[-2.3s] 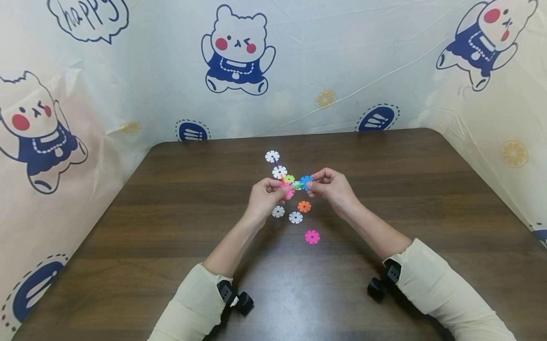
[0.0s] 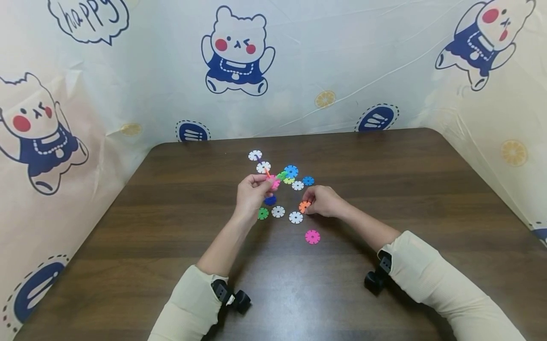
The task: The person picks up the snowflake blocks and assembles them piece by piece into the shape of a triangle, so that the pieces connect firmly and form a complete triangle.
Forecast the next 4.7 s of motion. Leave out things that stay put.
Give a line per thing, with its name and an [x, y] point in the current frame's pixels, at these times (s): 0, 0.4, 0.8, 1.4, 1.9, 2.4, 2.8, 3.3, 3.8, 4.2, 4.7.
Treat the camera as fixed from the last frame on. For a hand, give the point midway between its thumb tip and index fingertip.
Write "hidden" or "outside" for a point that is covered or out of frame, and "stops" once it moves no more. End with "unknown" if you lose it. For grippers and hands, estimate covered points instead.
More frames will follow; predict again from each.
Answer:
multicolored snowflake block chain: [273, 180] [274, 181] [275, 183] [278, 186] [279, 187] [281, 187] [283, 188] [280, 185] [280, 190] stops
blue snowflake block: [291, 171] [292, 172] [294, 175] [298, 180] [298, 182] [300, 183] [303, 182] [299, 182] [296, 185] [295, 191] [294, 193]
orange snowflake block: [305, 207] [306, 206] [308, 193] [312, 178] [311, 178] [312, 180] [313, 179] [311, 178] [307, 182] [302, 187] [299, 187]
left hand: [263, 179] [264, 180] [266, 181] [268, 183] [270, 184] [273, 184] [275, 186] [271, 183] [270, 175] [288, 186] [287, 189]
right hand: [297, 208] [300, 204] [303, 191] [308, 178] [306, 178] [307, 180] [308, 179] [305, 180] [302, 182] [297, 187] [294, 187]

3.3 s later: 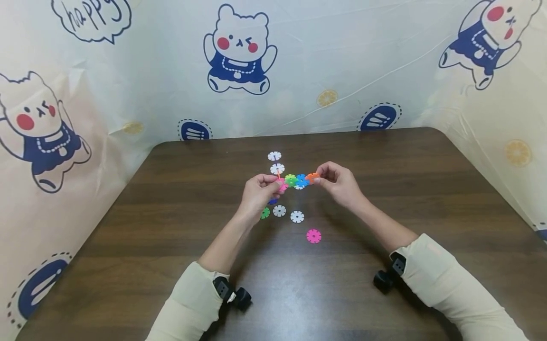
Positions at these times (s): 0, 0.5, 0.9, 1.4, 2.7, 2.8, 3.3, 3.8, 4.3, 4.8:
blue snowflake block: [301, 181] [298, 185] [297, 190] [295, 192] [285, 191] stops
orange snowflake block: [313, 177] [309, 181] [304, 186] [300, 186] [291, 185] stops
left hand: [273, 182] [271, 174] [290, 185] [289, 188] [277, 186] [277, 186] [277, 186] [277, 186] [279, 187] [281, 188]
right hand: [307, 179] [303, 182] [299, 187] [296, 187] [299, 179] [300, 179] [300, 180] [303, 180] stops

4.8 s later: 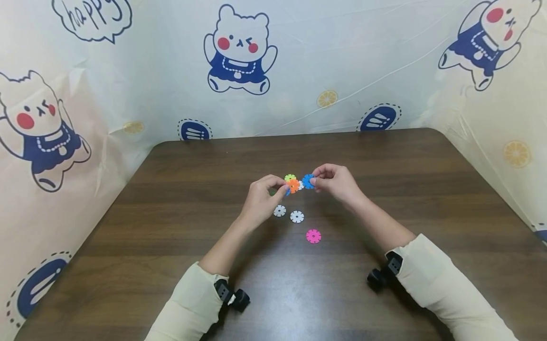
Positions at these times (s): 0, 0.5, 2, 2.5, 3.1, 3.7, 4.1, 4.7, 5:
multicolored snowflake block chain: [285, 191] [286, 192] [280, 192] [277, 192] [272, 191] stops
blue snowflake block: [309, 181] [306, 181] [301, 182] [299, 182] [295, 180] stops
right hand: [304, 179] [302, 178] [296, 180] [295, 182] [298, 211] [304, 229] [306, 234] [308, 237] [307, 239]

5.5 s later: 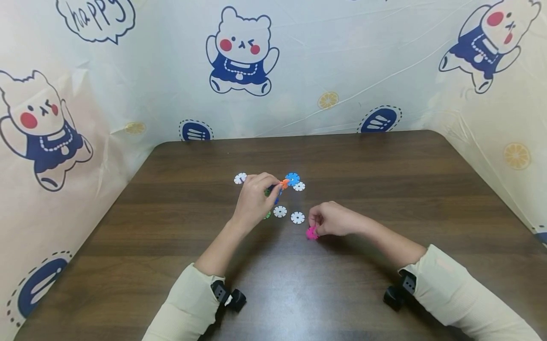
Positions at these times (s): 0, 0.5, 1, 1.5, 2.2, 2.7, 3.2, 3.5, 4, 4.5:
blue snowflake block: [280, 192] [283, 193] [284, 197] [286, 199] [285, 202] [284, 200] [284, 200] [282, 199] [280, 198] [267, 193]
orange snowflake block: [285, 184] [286, 187] [290, 191] [293, 193] [294, 196] [294, 195] [293, 197] [292, 196] [288, 192] [273, 187]
blue snowflake block: [292, 179] [295, 182] [299, 187] [302, 190] [303, 194] [304, 192] [302, 195] [301, 194] [297, 189] [283, 183]
pink snowflake block: [312, 232] [313, 197] [317, 186] [316, 186] [317, 189] [315, 189] [313, 191] [312, 189] [308, 186] [293, 178]
left hand: [273, 186] [276, 189] [280, 193] [283, 196] [283, 199] [284, 198] [283, 198] [282, 196] [277, 194] [263, 188]
right hand: [308, 232] [308, 198] [312, 187] [310, 187] [310, 190] [308, 190] [307, 191] [304, 190] [302, 191] [295, 186]

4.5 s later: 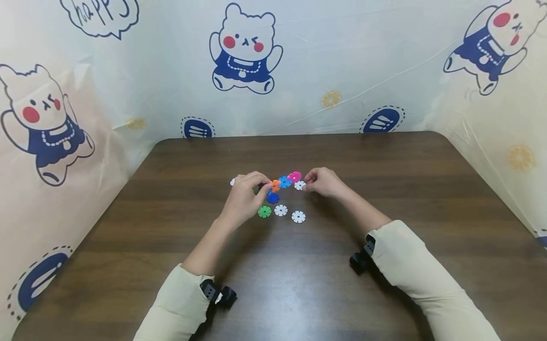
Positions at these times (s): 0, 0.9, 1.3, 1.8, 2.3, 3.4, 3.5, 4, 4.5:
white snowflake block: [300, 186] [300, 184] [303, 181] [309, 179] [312, 177] stops
right hand: [297, 185] [295, 186] [299, 180] [305, 178] stops

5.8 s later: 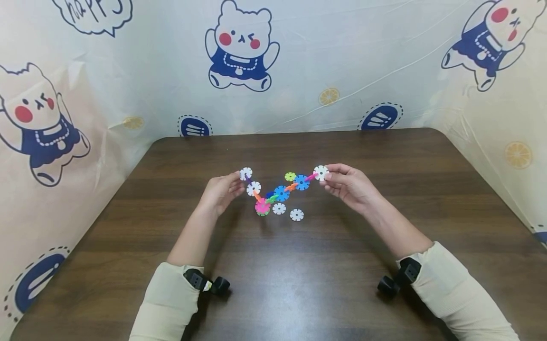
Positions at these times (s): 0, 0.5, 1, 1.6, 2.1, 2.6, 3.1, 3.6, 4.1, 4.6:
multicolored snowflake block chain: [273, 197] [274, 198] [265, 188] [245, 170] [239, 165] [251, 177] [270, 189] [281, 192] [280, 195] [278, 196]
blue snowflake block: [281, 193] [280, 195] [272, 184] [251, 162] [244, 156] [258, 171] [279, 187] [288, 191] [288, 193] [286, 196]
orange snowflake block: [291, 188] [291, 189] [283, 180] [257, 155] [249, 147] [266, 166] [288, 186] [298, 191] [296, 192] [295, 196]
blue snowflake block: [302, 183] [301, 184] [291, 175] [264, 148] [253, 140] [274, 159] hidden hidden hidden hidden
pink snowflake block: [311, 177] [310, 178] [301, 171] [270, 141] [259, 131] [281, 154] hidden hidden hidden [310, 198]
white snowflake block: [320, 172] [319, 174] [310, 166] [275, 135] [264, 124] [287, 149] hidden hidden hidden hidden
white snowflake block: [297, 215] [297, 215] [297, 215] [297, 215] [297, 215] [298, 209] [293, 173] [294, 171] [293, 173] [289, 176]
left hand: [233, 174] [233, 172] [218, 161] [192, 155] [184, 157] [204, 157] [245, 167] [264, 175] stops
right hand: [317, 172] [316, 171] [310, 176] [291, 208] [290, 217] [292, 206] [289, 173] [290, 169] [289, 172] [285, 175]

